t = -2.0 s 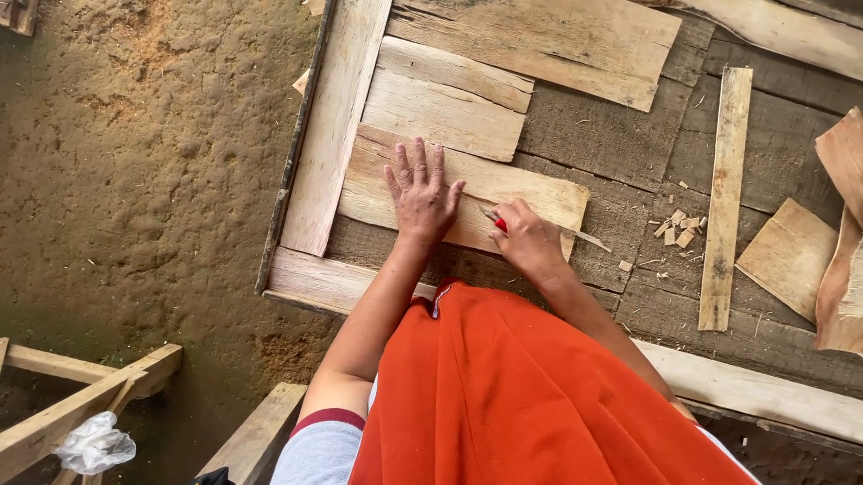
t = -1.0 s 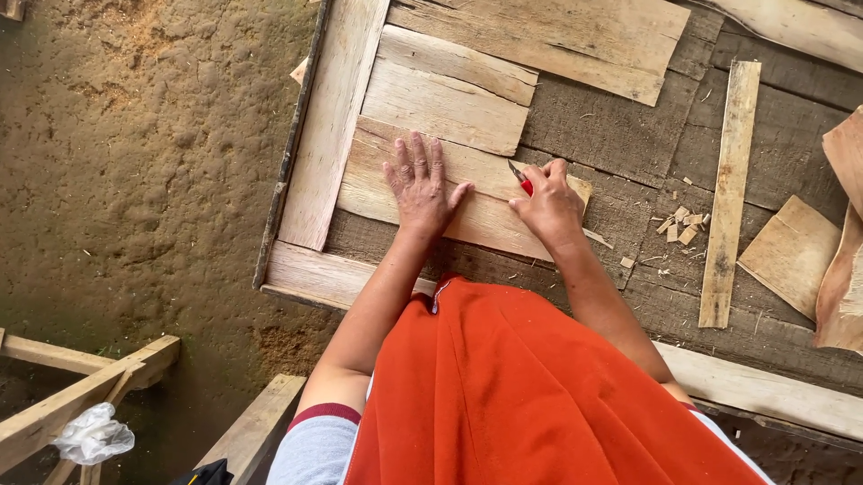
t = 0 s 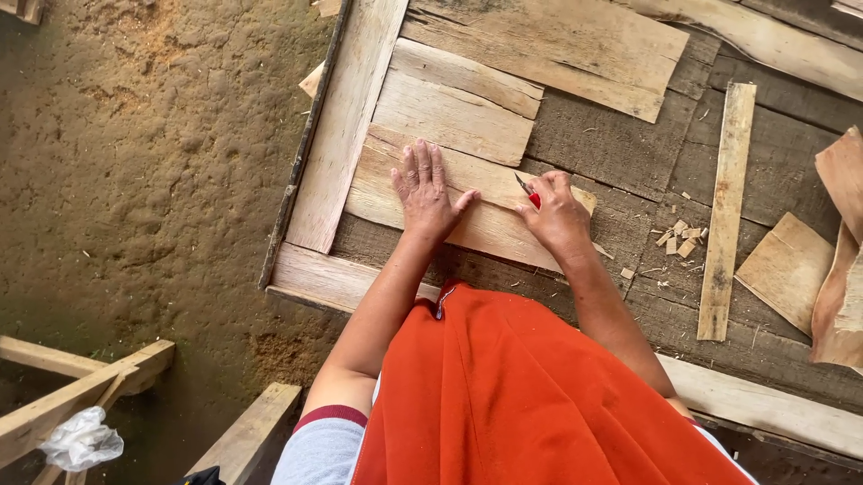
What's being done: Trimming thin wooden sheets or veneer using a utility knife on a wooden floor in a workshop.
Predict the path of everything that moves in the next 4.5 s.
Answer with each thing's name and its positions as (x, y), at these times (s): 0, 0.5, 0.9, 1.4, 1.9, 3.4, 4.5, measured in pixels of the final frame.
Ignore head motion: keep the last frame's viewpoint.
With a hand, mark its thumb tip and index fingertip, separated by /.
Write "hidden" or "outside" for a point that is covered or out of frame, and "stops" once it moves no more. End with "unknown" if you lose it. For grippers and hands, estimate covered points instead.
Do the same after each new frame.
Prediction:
red utility knife: (533, 198) (541, 229) (559, 258) (645, 292) (637, 296) (568, 241) (599, 291)
long narrow wooden slat: (725, 212) (725, 212) (725, 212) (684, 179) (666, 172) (665, 206) (665, 206)
thin wood sliver: (601, 251) (601, 251) (601, 251) (601, 251) (601, 251) (562, 258) hidden
left hand: (478, 195)/(434, 147) (469, 198)/(433, 153) (506, 239)/(505, 203) (559, 296)/(578, 282) (575, 292)/(584, 292) (467, 206)/(441, 180) (577, 303)/(579, 269)
right hand: (522, 209)/(530, 190) (533, 234)/(538, 219) (549, 263)/(555, 249) (635, 296)/(654, 284) (628, 294)/(643, 281) (567, 249)/(571, 248) (600, 282)/(603, 263)

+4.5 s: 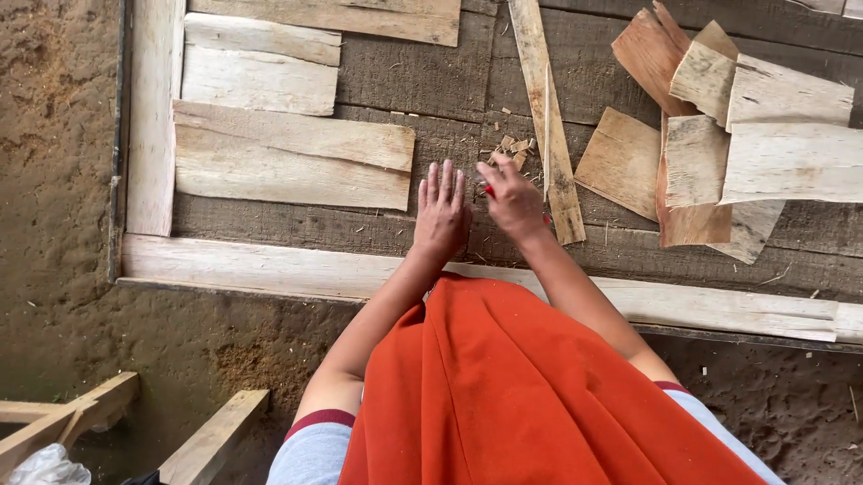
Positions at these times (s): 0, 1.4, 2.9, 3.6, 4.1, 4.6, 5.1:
red utility knife: (489, 191) (587, 167) (465, 239) (467, 245) stops
long narrow wooden slat: (545, 110) (553, 63) (579, 118) stops
thin wood sliver: hidden (531, 167) (531, 167) (509, 182) (542, 195) (532, 175) (532, 176)
bunch of small wood chips: (512, 151) (512, 151) (508, 158) (505, 171) (514, 183) (511, 173) (514, 171)
left hand: (469, 208)/(459, 172) (497, 225)/(490, 185) (467, 208)/(468, 170) stops
right hand: (488, 182)/(482, 161) (579, 173)/(587, 169) (492, 157)/(493, 135) (482, 181)/(507, 143) (482, 178)/(483, 161) (485, 158)/(493, 154) (493, 156)/(498, 150)

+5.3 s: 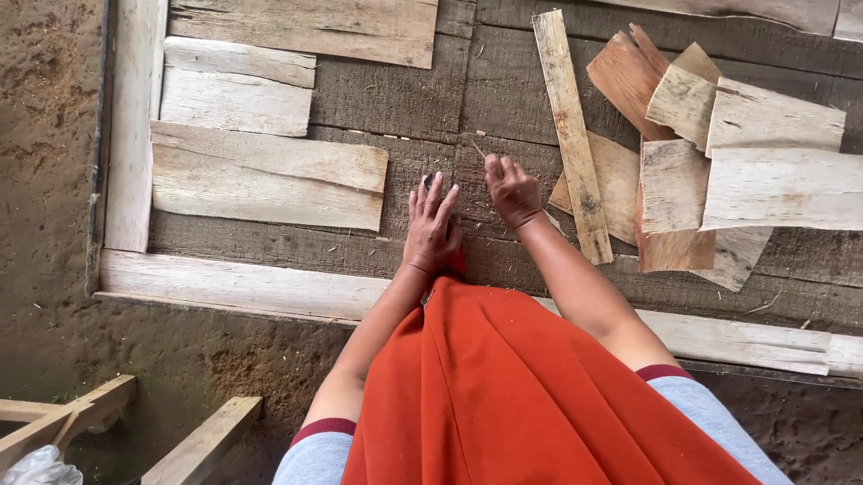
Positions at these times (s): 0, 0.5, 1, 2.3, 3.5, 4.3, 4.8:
red utility knife: (457, 259) (455, 254) (448, 255) (449, 255) (446, 256) (560, 257) (639, 307)
thin wood sliver: (515, 186) (521, 162) (538, 212) (528, 195) (500, 193) (614, 246) (709, 299)
bunch of small wood chips: (508, 182) (515, 168) (521, 197) (535, 200) (502, 196) (607, 231) (716, 283)
left hand: (455, 223)/(457, 187) (451, 220)/(452, 183) (449, 219)/(451, 184) (450, 215)/(452, 178) (447, 217)/(448, 180) (571, 254)/(576, 206) (656, 297)/(673, 265)
right hand: (490, 169)/(492, 157) (501, 182)/(505, 174) (510, 200)/(514, 198) (519, 190)/(525, 190) (495, 191)/(497, 193) (592, 227)/(590, 228) (718, 266)/(717, 270)

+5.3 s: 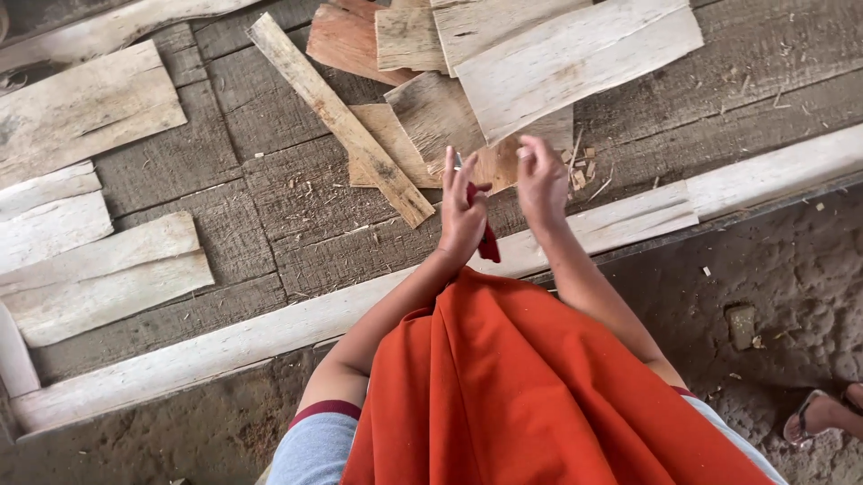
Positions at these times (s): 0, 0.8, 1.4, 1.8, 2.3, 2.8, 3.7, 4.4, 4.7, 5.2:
red utility knife: (480, 222) (394, 236) (371, 220) (388, 197) (412, 210) (473, 168) (453, 141) (463, 112) (480, 112) (458, 125)
dark-stained tan veneer sheet: (410, 39) (410, 39) (410, 39) (410, 39) (410, 39) (410, 39) (410, 39) (376, 86) (386, 98) (360, 120)
long white veneer sheet: (577, 62) (577, 62) (577, 62) (577, 62) (577, 62) (577, 62) (564, 69) (557, 67) (566, 77) (566, 77)
wide pale veneer sheet: (499, 22) (499, 22) (499, 22) (499, 22) (499, 22) (499, 22) (499, 22) (465, 43) (470, 39) (484, 33)
greyish veneer sheet: (434, 119) (434, 119) (434, 119) (434, 119) (434, 119) (434, 119) (397, 148) (385, 174) stops
left hand: (481, 196)/(478, 151) (376, 212)/(351, 180) (365, 202)/(320, 172) (390, 201)/(353, 164) (426, 192)/(428, 146) (420, 163)/(390, 145) (399, 187)/(384, 167) (362, 118)/(339, 110) (357, 120)/(350, 105) (320, 137)/(318, 130)
right hand: (526, 151)/(520, 140) (433, 171)/(439, 159) (375, 235)/(365, 212) (384, 219)/(391, 194) (386, 223)/(400, 196) (450, 167)/(462, 166) (443, 142)/(453, 130) (448, 104)/(452, 97) (459, 118)/(470, 98) (446, 123)/(459, 93)

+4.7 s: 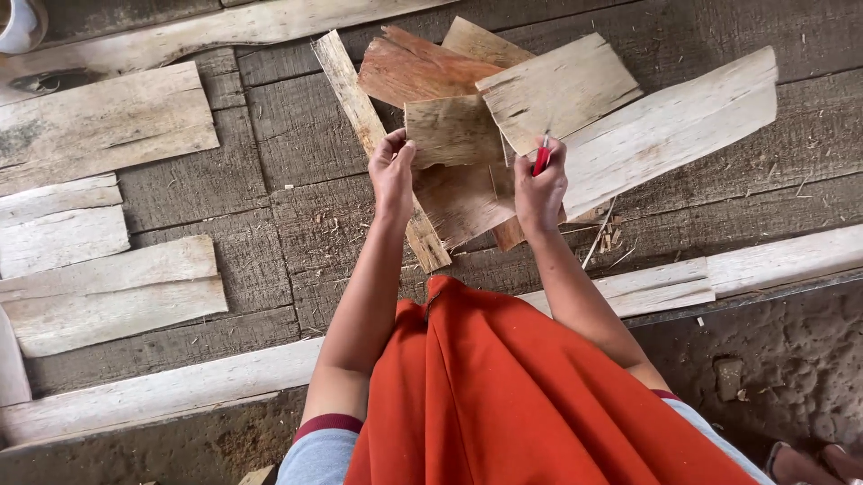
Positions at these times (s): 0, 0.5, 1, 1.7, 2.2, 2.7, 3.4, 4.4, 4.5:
red utility knife: (542, 158) (512, 164) (529, 167) (432, 236) (418, 219) (367, 209) (370, 198) stops
dark-stained tan veneer sheet: (454, 131) (429, 163) (366, 213) (291, 250) (257, 271) (246, 306) (267, 284) (270, 277) (271, 276)
left hand: (413, 144)/(408, 128) (380, 158)/(378, 150) (265, 202)/(262, 203) (333, 240)/(302, 224) (306, 250)/(295, 249) (293, 284)/(256, 303) (315, 262)/(280, 264) stops
right hand: (519, 160)/(534, 142) (498, 160)/(520, 135) (502, 175)/(509, 157) (425, 243)/(434, 230) (407, 238)/(405, 227) (370, 229)/(366, 218) (375, 219)/(374, 210) (372, 208)/(381, 199) (374, 206)/(383, 198)

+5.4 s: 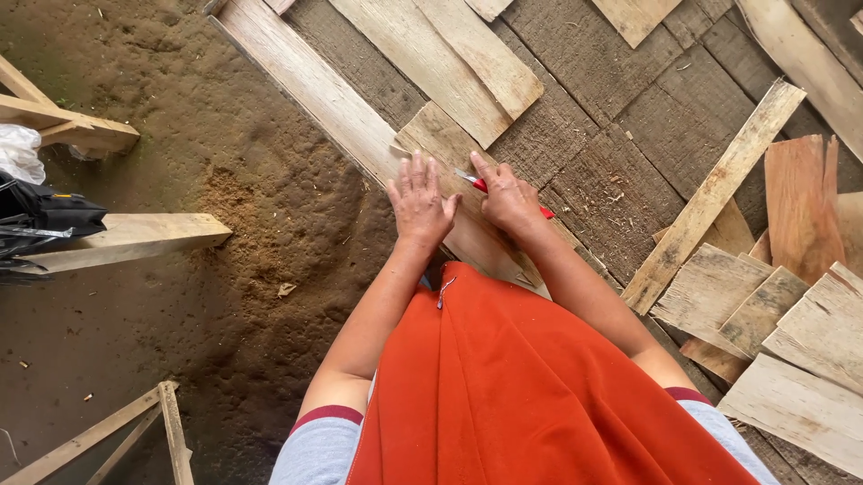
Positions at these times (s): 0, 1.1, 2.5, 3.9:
red utility knife: (483, 186) (427, 135) (450, 153) (551, 180)
dark-stained tan veneer sheet: (472, 182) (480, 160) (497, 158) (444, 110)
left hand: (459, 197)/(432, 159) (466, 189)/(422, 146) (464, 194)/(425, 148) (476, 176)/(462, 165)
right hand: (492, 198)/(475, 157) (423, 144)/(437, 138) (450, 162)/(458, 159) (525, 186)/(537, 158)

